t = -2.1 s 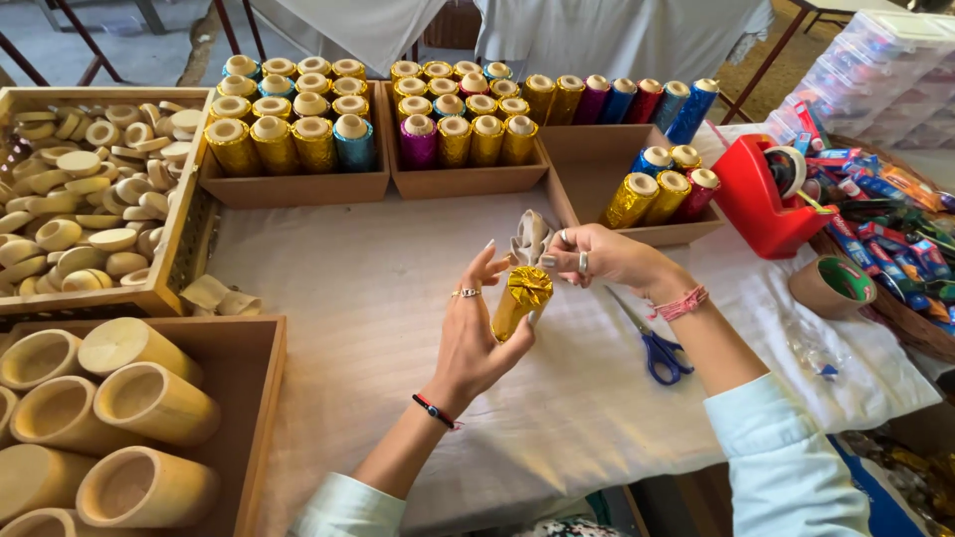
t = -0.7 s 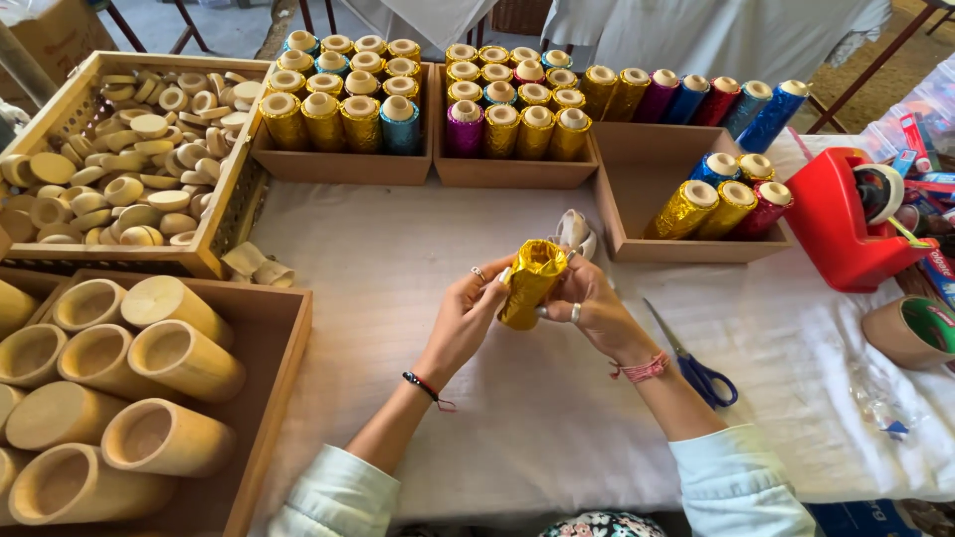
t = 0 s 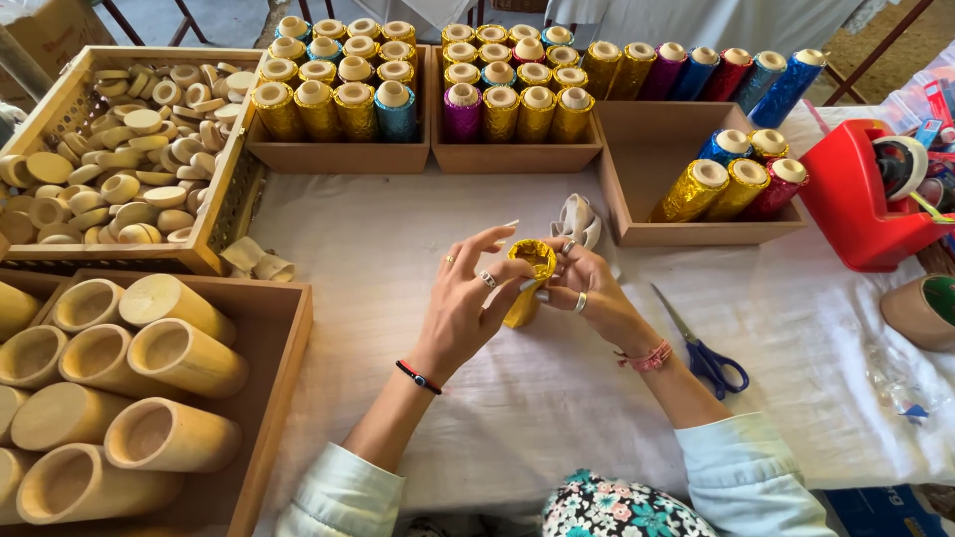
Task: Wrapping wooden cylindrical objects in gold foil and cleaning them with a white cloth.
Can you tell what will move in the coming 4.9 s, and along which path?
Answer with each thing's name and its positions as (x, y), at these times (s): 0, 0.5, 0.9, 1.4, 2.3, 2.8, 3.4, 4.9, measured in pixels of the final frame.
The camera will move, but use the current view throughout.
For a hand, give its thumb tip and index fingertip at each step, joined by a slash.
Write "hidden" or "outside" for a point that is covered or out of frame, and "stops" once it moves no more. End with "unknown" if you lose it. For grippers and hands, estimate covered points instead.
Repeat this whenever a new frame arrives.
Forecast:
left hand: (523, 285)/(527, 271) (521, 284)/(525, 268) (523, 284)/(522, 273) (522, 284)/(521, 270) (526, 282)/(528, 277) (524, 286)/(526, 280) (519, 284)/(520, 281) (525, 286)/(518, 250)
right hand: (541, 291)/(531, 247) (535, 284)/(543, 265) (531, 291)/(537, 276) (555, 283)/(557, 259) (582, 256)/(581, 221) (563, 255)/(584, 256) (565, 269)/(562, 247) (550, 281)/(539, 268)

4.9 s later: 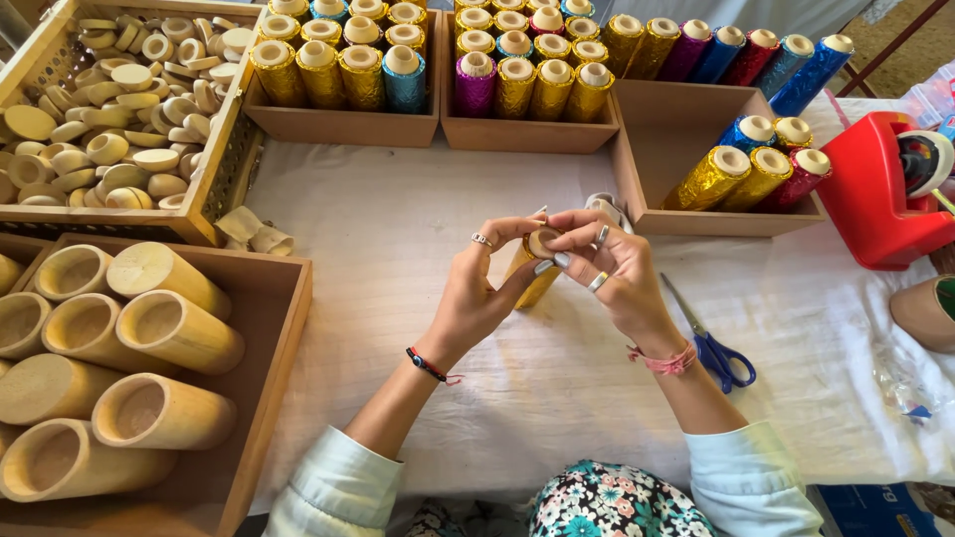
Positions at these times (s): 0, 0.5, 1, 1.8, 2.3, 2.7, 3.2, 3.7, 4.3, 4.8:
right hand: (566, 262)/(556, 249) (567, 256)/(552, 244) (565, 258)/(553, 248) (565, 261)/(553, 249) (563, 262)/(552, 251) (567, 259)/(554, 247) (569, 251)/(556, 226) stops

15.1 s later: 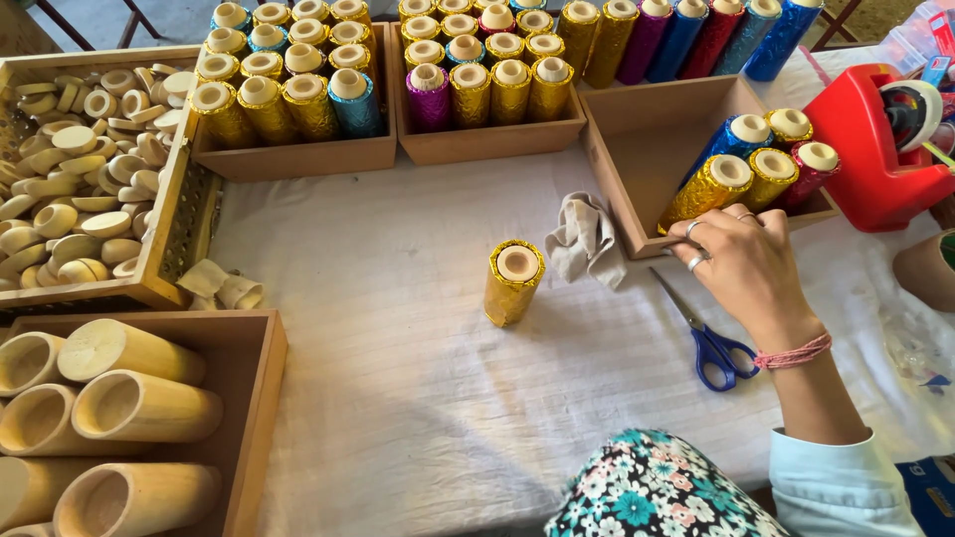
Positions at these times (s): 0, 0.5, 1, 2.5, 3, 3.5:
gold foil-wrapped cylinder: (510, 286) (510, 286) (510, 286) (618, 32) (613, 39) (589, 31)
wooden ring cap: (516, 263) (516, 263) (516, 263) (628, 9) (617, 20) (594, 8)
right hand: (674, 249)/(677, 237) (677, 248)/(682, 236) (640, 260)/(652, 219) (606, 26)/outside (603, 37)/outside (652, 14)/outside

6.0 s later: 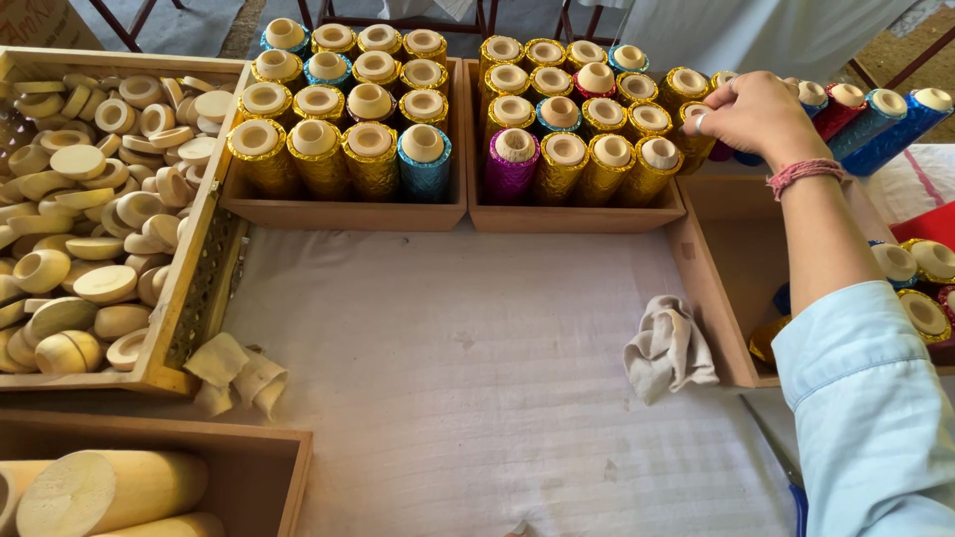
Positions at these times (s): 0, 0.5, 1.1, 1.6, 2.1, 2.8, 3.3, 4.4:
gold foil-wrapped cylinder: (691, 137) (759, 227) stops
wooden ring cap: (698, 115) (779, 207) stops
white cloth: (667, 349) (667, 349) (667, 349) (667, 349) (639, 353) (536, 317) (544, 348) (511, 369)
bare wooden cylinder: hidden outside outside outside outside (503, 436) (529, 448) (589, 443)
right hand: (690, 129)/(711, 112) (756, 121)/(786, 85) outside outside (734, 443)/(738, 421) (569, 408)/(537, 358) (573, 435)/(572, 391) (547, 478)/(533, 445)

